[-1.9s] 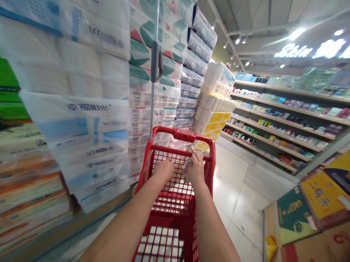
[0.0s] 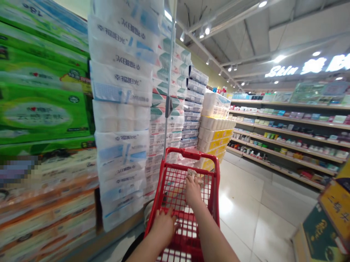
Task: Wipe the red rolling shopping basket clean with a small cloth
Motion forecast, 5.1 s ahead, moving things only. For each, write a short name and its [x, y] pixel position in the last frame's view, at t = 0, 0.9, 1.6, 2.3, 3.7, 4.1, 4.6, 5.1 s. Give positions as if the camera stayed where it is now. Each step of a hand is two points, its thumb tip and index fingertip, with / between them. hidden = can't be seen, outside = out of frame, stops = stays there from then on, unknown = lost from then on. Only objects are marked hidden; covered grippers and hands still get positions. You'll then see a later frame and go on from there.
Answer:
small whitish cloth: [192, 175] [188, 178] [193, 176] [192, 174] [186, 170] [183, 170] [180, 172] [184, 172]
left hand: [177, 224]/[176, 220] [178, 198]/[177, 200] [184, 190]/[183, 188] [183, 189]/[184, 189] [180, 188]/[181, 188] stops
right hand: [190, 189]/[184, 179] [192, 185]/[188, 177] [196, 183]/[194, 174] [194, 181]/[190, 177] [189, 183]/[186, 174] [189, 184]/[186, 172] [186, 183]/[183, 172] [186, 184]/[183, 174]

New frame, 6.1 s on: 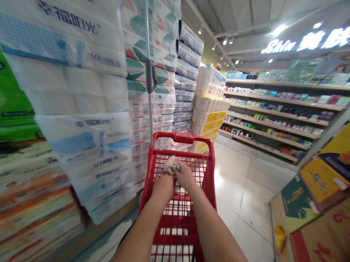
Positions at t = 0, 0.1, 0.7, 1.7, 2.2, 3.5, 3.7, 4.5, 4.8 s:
small whitish cloth: [172, 166] [182, 162] [193, 161] [185, 166] [181, 167] [191, 162] [182, 166] [176, 163] [184, 161]
right hand: [175, 169]/[171, 164] [186, 165]/[183, 159] [191, 163]/[193, 160] [190, 172]/[183, 164] [181, 174]/[176, 165] [193, 168]/[190, 160] [188, 171]/[181, 165] [181, 169]/[178, 161] [186, 168]/[184, 160]

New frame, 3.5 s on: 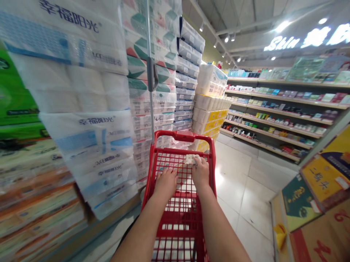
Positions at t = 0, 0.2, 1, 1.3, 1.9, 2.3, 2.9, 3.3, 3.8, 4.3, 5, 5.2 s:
small whitish cloth: [191, 160] [182, 164] [176, 161] [184, 159] [180, 159] [177, 161] [186, 158] [186, 161] [183, 165] [184, 169] [184, 167] [184, 170]
right hand: [193, 166]/[190, 159] [188, 169]/[181, 163] [181, 167]/[178, 160] [186, 166]/[184, 159] [181, 167]/[183, 156] [179, 169]/[177, 163] [184, 167]/[185, 160] [188, 168]/[184, 162] [186, 172]/[182, 156] [187, 169]/[187, 156] [188, 168]/[185, 160] [187, 168]/[185, 162]

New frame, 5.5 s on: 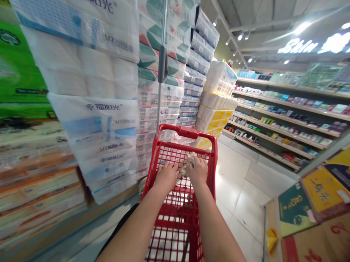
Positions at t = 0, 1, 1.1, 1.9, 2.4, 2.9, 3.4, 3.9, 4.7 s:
small whitish cloth: [187, 164] [193, 164] [191, 165] [183, 162] [187, 154] [185, 153] [181, 159] [197, 155] [195, 157]
right hand: [191, 163]/[191, 155] [195, 163]/[193, 157] [192, 164]/[190, 159] [184, 161]/[183, 161] [186, 162]/[183, 152] [185, 161]/[180, 152] [185, 165]/[178, 159] [198, 161]/[193, 155] [194, 163]/[188, 159]

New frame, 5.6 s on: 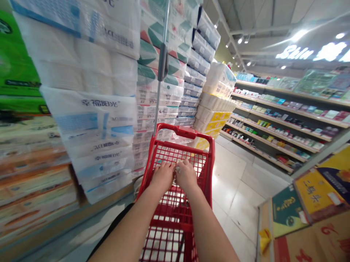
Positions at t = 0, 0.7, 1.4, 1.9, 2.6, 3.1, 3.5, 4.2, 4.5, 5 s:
small whitish cloth: [178, 168] [180, 168] [178, 170] [189, 162] [180, 166] [187, 162] [197, 157] [200, 157] [201, 158] [194, 156]
right hand: [181, 170]/[178, 167] [182, 172]/[179, 166] [180, 173]/[177, 169] [189, 168]/[187, 158] [183, 171]/[179, 165] [187, 168]/[184, 159] [192, 162]/[198, 151] [197, 164]/[195, 155] [199, 166]/[199, 156] [196, 164]/[197, 151]

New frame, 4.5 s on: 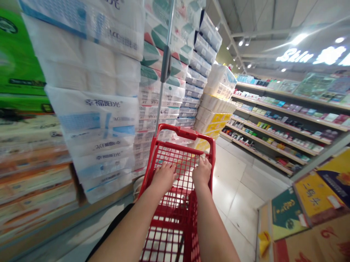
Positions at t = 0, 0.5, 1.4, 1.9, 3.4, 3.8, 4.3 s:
small whitish cloth: [201, 159] [195, 157] [187, 162] [180, 169] [185, 196] [188, 199] [189, 196]
left hand: [175, 174]/[176, 168] [175, 174]/[176, 167] [175, 174]/[176, 168] [174, 173]/[176, 169] [173, 181]/[179, 174] [174, 189]/[180, 177] [168, 198]/[169, 191]
right hand: [200, 167]/[199, 157] [197, 165]/[197, 152] [188, 167]/[184, 161] [182, 173]/[178, 168] [185, 197]/[184, 197] [188, 201]/[186, 198] [190, 200]/[188, 199]

